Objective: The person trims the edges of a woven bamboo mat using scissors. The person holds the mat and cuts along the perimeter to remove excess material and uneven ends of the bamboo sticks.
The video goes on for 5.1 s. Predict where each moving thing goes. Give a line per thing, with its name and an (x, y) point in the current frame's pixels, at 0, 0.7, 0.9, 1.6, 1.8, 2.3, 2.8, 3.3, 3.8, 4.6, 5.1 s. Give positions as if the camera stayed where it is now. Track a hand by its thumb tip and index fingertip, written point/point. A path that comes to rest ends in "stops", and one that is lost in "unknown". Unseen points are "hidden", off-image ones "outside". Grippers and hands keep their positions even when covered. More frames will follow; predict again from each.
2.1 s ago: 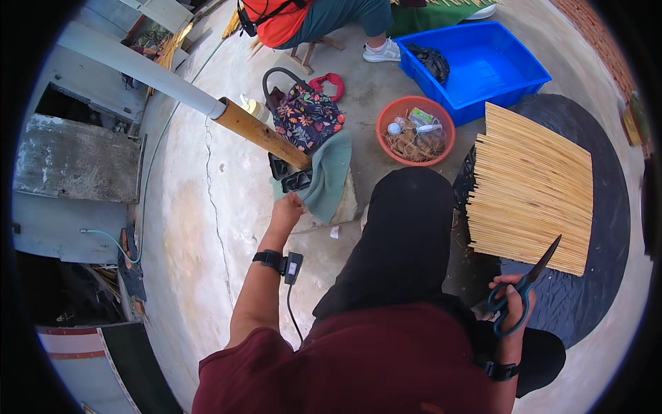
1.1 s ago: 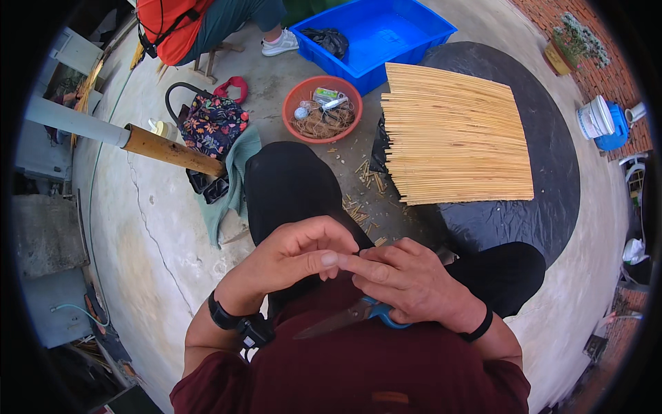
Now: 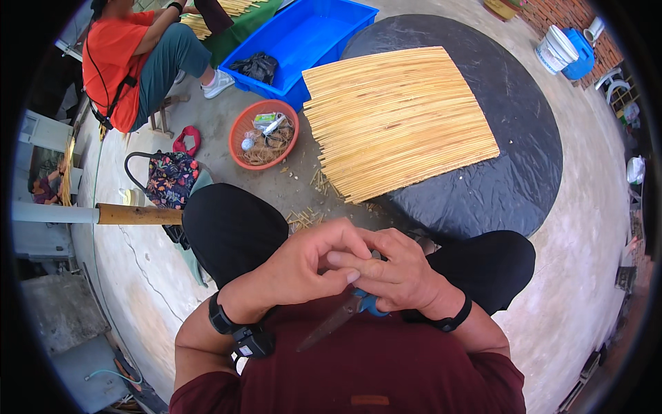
blue-handled scissors: (355, 305) (390, 221) (382, 231) (375, 232) (375, 232) (379, 229) stops
left hand: (357, 277)/(366, 259) (320, 185)/(315, 180) (336, 206)/(336, 205) (350, 202)/(353, 207) (351, 202)/(353, 207) (356, 196)/(359, 200) stops
right hand: (367, 280)/(342, 267) (389, 227)/(394, 217) (374, 252)/(376, 240) (368, 240)/(377, 250) (367, 242)/(377, 251) (370, 238)/(382, 247) (369, 237)/(379, 245) (366, 232)/(374, 241) (366, 232)/(373, 241) (367, 233)/(373, 241) (370, 237)/(379, 242)

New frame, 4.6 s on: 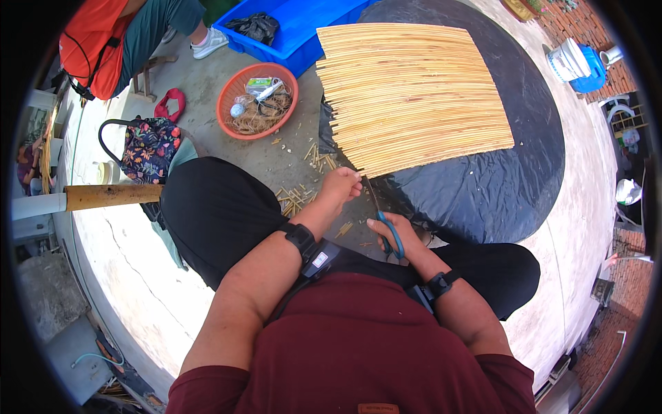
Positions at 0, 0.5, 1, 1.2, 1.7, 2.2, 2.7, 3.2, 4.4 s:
right hand: (370, 222)/(375, 230) (371, 226)/(380, 232) (373, 228)/(380, 234) (375, 230)/(381, 236) (371, 231)/(378, 237) (371, 228)/(376, 233) (372, 228)/(376, 232) (373, 231)/(379, 235) (382, 237)/(383, 241)

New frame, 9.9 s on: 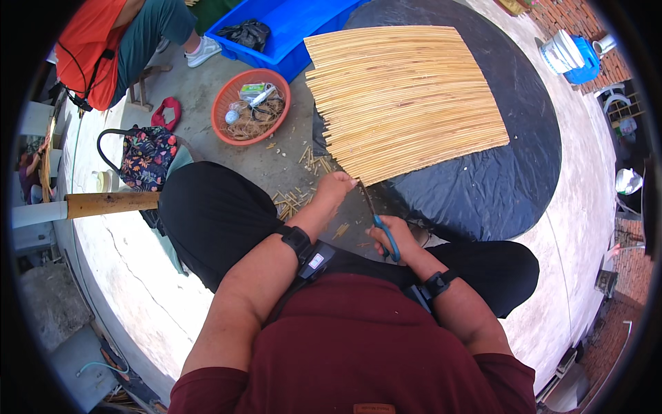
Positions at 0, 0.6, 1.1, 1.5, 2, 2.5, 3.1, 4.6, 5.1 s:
left hand: (356, 181)/(356, 184) (355, 181)/(355, 184) (344, 189)/(344, 185) (350, 185)/(357, 176) (354, 186)/(360, 176) (357, 186)/(359, 175) stops
right hand: (368, 232)/(374, 236) (367, 230)/(371, 232) (369, 241)/(374, 241) (373, 236)/(377, 235) (370, 229)/(381, 224) (370, 231)/(380, 228) (370, 229)/(379, 230) (370, 229)/(379, 230) (371, 227)/(380, 225)

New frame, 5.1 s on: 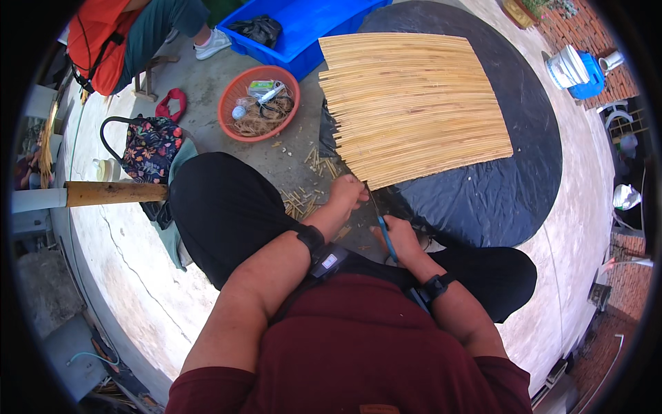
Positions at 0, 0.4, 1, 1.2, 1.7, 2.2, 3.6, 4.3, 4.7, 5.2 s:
blue-handled scissors: (381, 220) (382, 225) (381, 221) (380, 222) (382, 224) (382, 222) (385, 231) (388, 242) (368, 225) (385, 225)
left hand: (363, 185)/(366, 184) (362, 184)/(362, 184) (365, 184)/(364, 185) (364, 185)/(363, 185) (364, 185)/(363, 185) (365, 184)/(364, 185) (370, 183)/(371, 183) (359, 194)/(364, 180) (308, 160)/(309, 155) (356, 182)/(358, 185)

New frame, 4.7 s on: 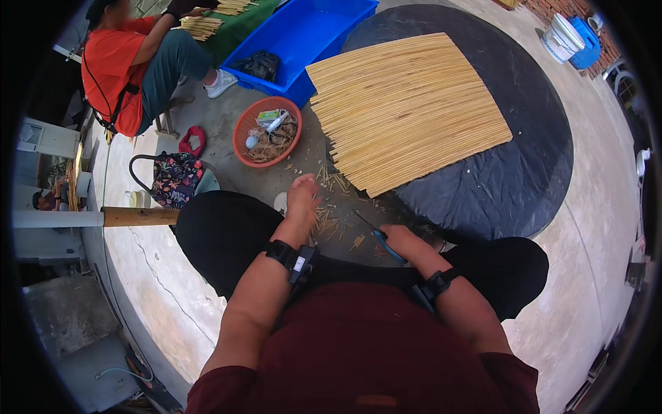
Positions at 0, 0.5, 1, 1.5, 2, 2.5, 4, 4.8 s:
blue-handled scissors: (378, 234) (391, 232) (389, 229) (388, 228) (389, 228) (389, 231) (388, 227) (388, 226)
left hand: (314, 180)/(316, 175) (361, 194)/(364, 197) stops

